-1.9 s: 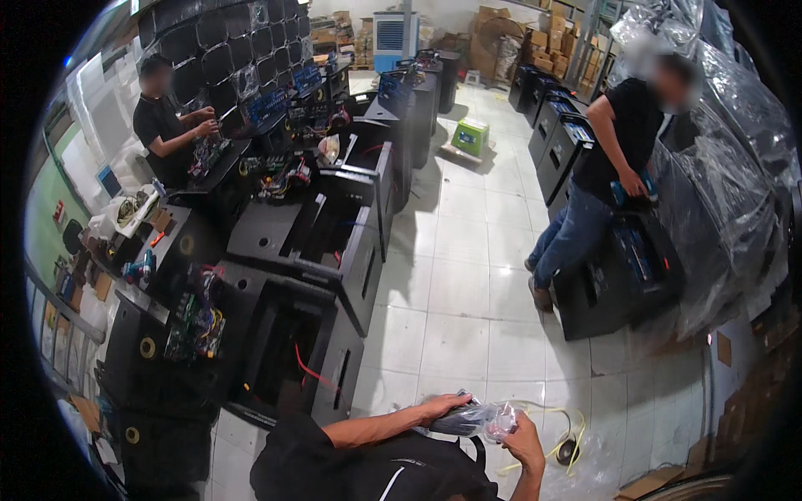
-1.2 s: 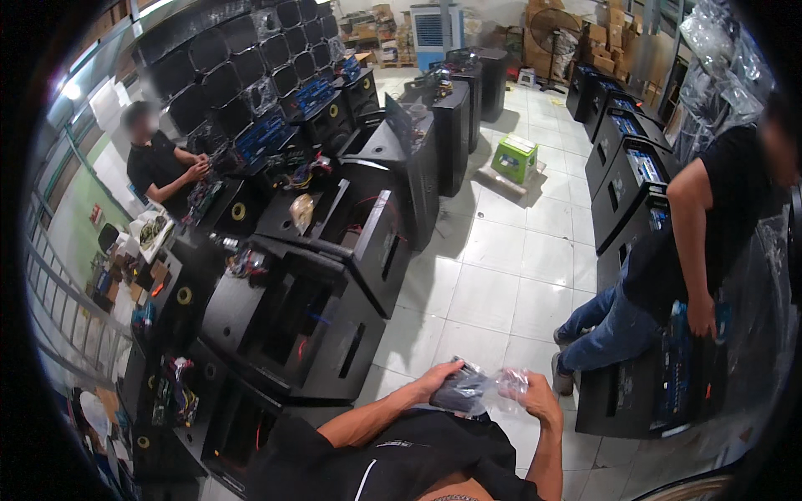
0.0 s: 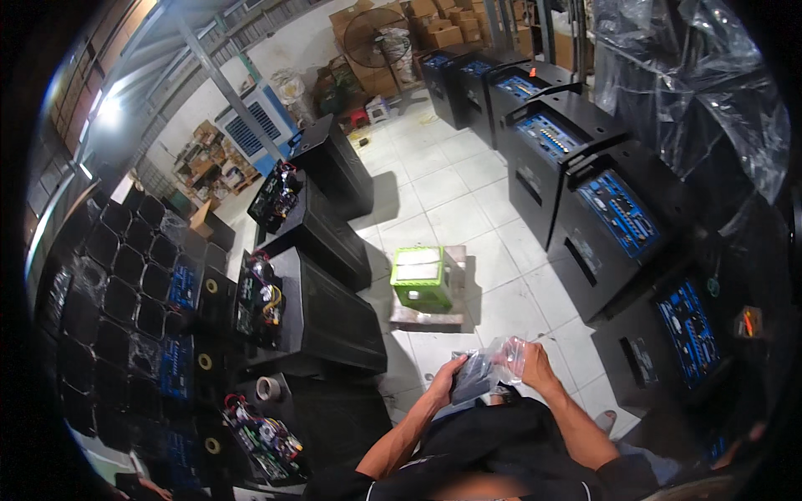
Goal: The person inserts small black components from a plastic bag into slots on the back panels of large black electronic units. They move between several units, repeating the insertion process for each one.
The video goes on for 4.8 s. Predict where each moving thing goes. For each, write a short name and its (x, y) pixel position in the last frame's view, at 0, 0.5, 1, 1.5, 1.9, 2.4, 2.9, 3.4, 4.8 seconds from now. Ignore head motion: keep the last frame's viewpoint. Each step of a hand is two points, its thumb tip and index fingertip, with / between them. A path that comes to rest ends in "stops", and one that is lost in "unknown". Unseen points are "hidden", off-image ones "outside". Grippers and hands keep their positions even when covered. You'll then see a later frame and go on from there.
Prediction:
clear plastic bag of black parts: (486, 368) (496, 232) (474, 136) (430, 112) (408, 92) (393, 86) (393, 76) (401, 65) (406, 67)
small black antenna rod: hidden hidden hidden (453, 62) (437, 57) (440, 55) (440, 57) hidden hidden
left hand: (462, 357)/(477, 360) (481, 225)/(494, 236) (457, 142)/(466, 146) (422, 115)/(427, 114) (399, 93)/(405, 93) (387, 85)/(391, 87) (387, 75)/(392, 78) (394, 63)/(398, 65) (402, 67)/(403, 68)
right hand: (500, 360)/(505, 350) (503, 218)/(506, 216) (489, 118)/(489, 117) (463, 61)/(463, 61) (444, 57)/(445, 57) (444, 56)/(444, 55) (445, 58)/(444, 57) (443, 60)/(444, 60) (446, 61)/(449, 63)

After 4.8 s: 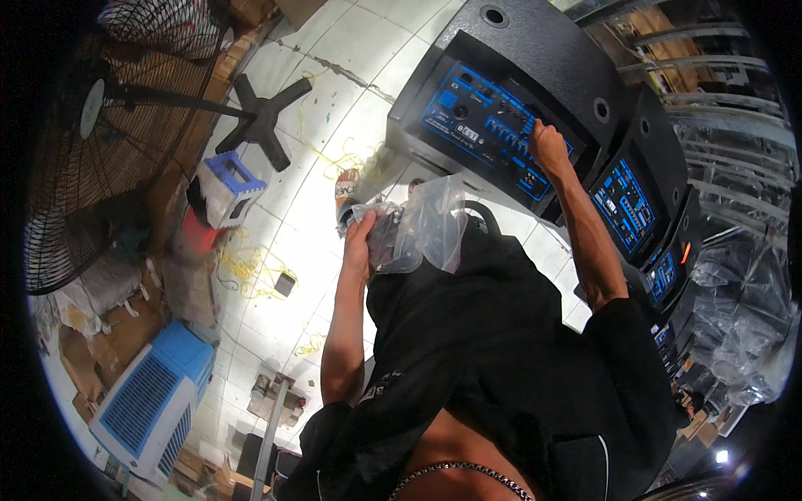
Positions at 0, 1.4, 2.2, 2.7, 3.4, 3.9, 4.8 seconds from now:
clear plastic bag of black parts: (414, 228) (405, 237) (404, 232) (399, 239) (402, 238) (479, 239) (487, 305)
small black antenna rod: hidden hidden (515, 111) (531, 128) (537, 131) stops
left hand: (373, 213)/(383, 214) (365, 226)/(372, 226) (360, 224)/(372, 225) (356, 231)/(367, 232) (360, 229)/(373, 231) (429, 217)/(438, 219) (461, 318)/(473, 305)
right hand: (536, 130)/(539, 127) (517, 138)/(520, 137) (521, 127)/(522, 127) (533, 136)/(539, 137) (543, 144)/(544, 143) (515, 257)/(509, 241) (555, 326)/(551, 317)

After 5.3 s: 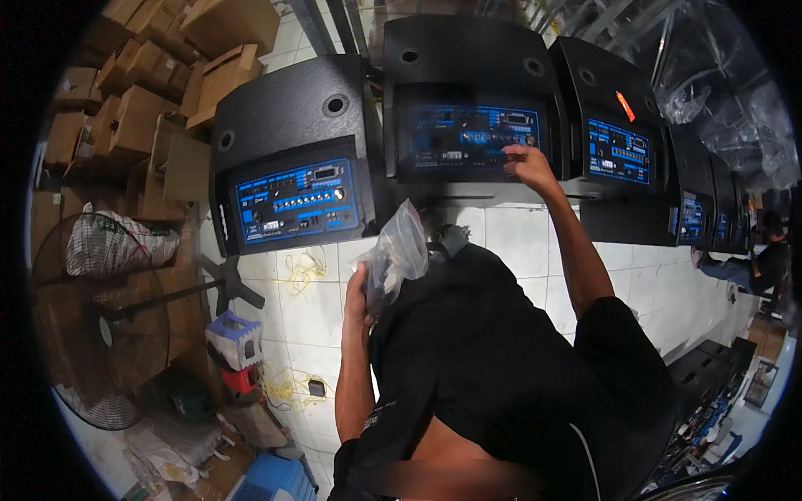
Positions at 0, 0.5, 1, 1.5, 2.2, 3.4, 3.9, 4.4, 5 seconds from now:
clear plastic bag of black parts: (395, 257) (414, 212) (410, 206) (406, 214) (406, 214) (407, 213) (408, 213) stops
small black antenna rod: (500, 153) (494, 126) (492, 128) (495, 128) (498, 128) hidden hidden hidden hidden
left hand: (358, 263)/(379, 258) (382, 216)/(397, 217) (377, 213)/(393, 212) (372, 225)/(388, 222) (372, 228)/(388, 224) (377, 228)/(391, 223) stops
right hand: (508, 162)/(505, 146) (501, 133)/(496, 122) (498, 134)/(495, 122) (498, 136)/(500, 124) (503, 128)/(502, 123) stops

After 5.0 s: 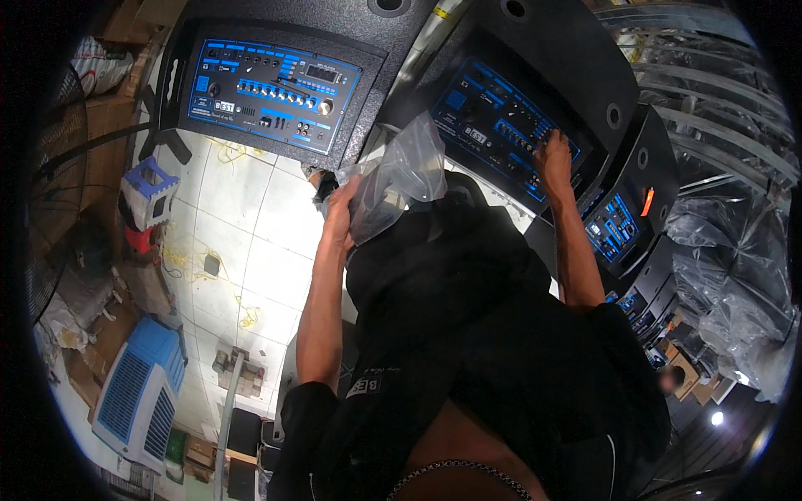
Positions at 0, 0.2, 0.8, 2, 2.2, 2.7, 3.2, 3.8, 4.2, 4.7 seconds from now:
clear plastic bag of black parts: (396, 179) (398, 175) (400, 173) (404, 181) (410, 180) (392, 213) (368, 219) (370, 218) (363, 218) (320, 204)
left hand: (355, 177)/(371, 177) (356, 172)/(372, 172) (357, 170)/(372, 172) (362, 174)/(375, 177) (362, 164)/(369, 164) (348, 146)/(368, 145) (347, 150)/(357, 163) (344, 159)/(360, 162) (347, 150)/(357, 163) (338, 150)/(348, 152)
right hand: (547, 144)/(550, 138) (547, 138)/(552, 129) (546, 139)/(550, 134) (544, 145)/(551, 139) (544, 148)/(551, 148) (545, 151)/(549, 159) (551, 148)/(542, 165) (550, 146)/(553, 145) (546, 150)/(549, 150) (522, 142)/(522, 142)

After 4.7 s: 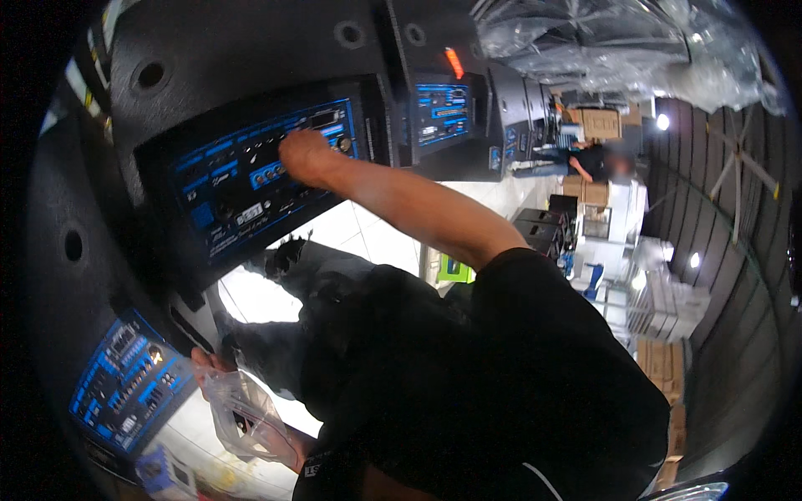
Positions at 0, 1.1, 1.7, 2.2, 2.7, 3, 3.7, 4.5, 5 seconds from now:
clear plastic bag of black parts: (246, 416) (227, 405) (230, 405) (251, 399) (260, 404) (260, 403) (253, 397) (252, 409) (245, 414)
left hand: (203, 374)/(207, 359) (185, 370)/(192, 348) (181, 371)/(189, 348) (199, 352)/(206, 346) (203, 373)/(207, 362) (205, 373)/(209, 362) (201, 362)/(200, 349) (194, 362)/(202, 361) (187, 367)/(199, 357)
right hand: (294, 164)/(295, 161) (288, 163)/(289, 155) (284, 156)/(286, 144) (293, 147)/(299, 144) (288, 141)/(298, 136) (290, 144)/(296, 141) (290, 149)/(292, 142) (281, 152)/(282, 140) (297, 152)/(297, 142)

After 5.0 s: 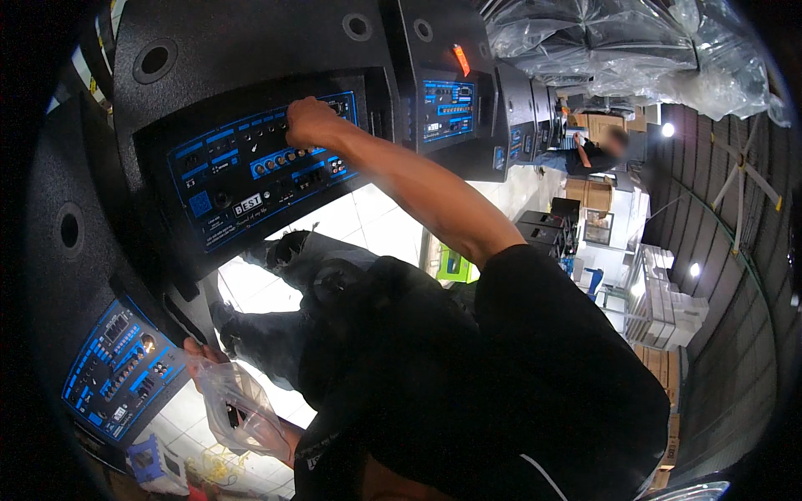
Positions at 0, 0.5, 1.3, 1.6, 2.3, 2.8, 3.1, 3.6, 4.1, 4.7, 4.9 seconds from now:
clear plastic bag of black parts: (238, 407) (235, 411) (238, 351) (337, 298) (485, 262) (494, 215) (526, 201) (519, 188) (515, 185) (494, 156) (484, 157)
left hand: (181, 358)/(193, 348) (177, 366)/(182, 344) (205, 354)/(221, 335) (267, 311)/(280, 296) (500, 253)/(491, 256) (500, 211)/(492, 216) (509, 179)/(502, 182) (505, 166)/(499, 169) (511, 168)/(503, 173) (472, 136)/(467, 148) (465, 138)/(460, 149)
right hand: (299, 141)/(299, 130) (306, 146)/(303, 131) (394, 292)/(378, 271) (635, 483)/(635, 492) (639, 390)/(643, 387) (588, 265)/(586, 264) (549, 223)/(548, 219) (539, 200)/(538, 197) (524, 185)/(523, 181) (521, 163)/(510, 151) (503, 162)/(501, 141)

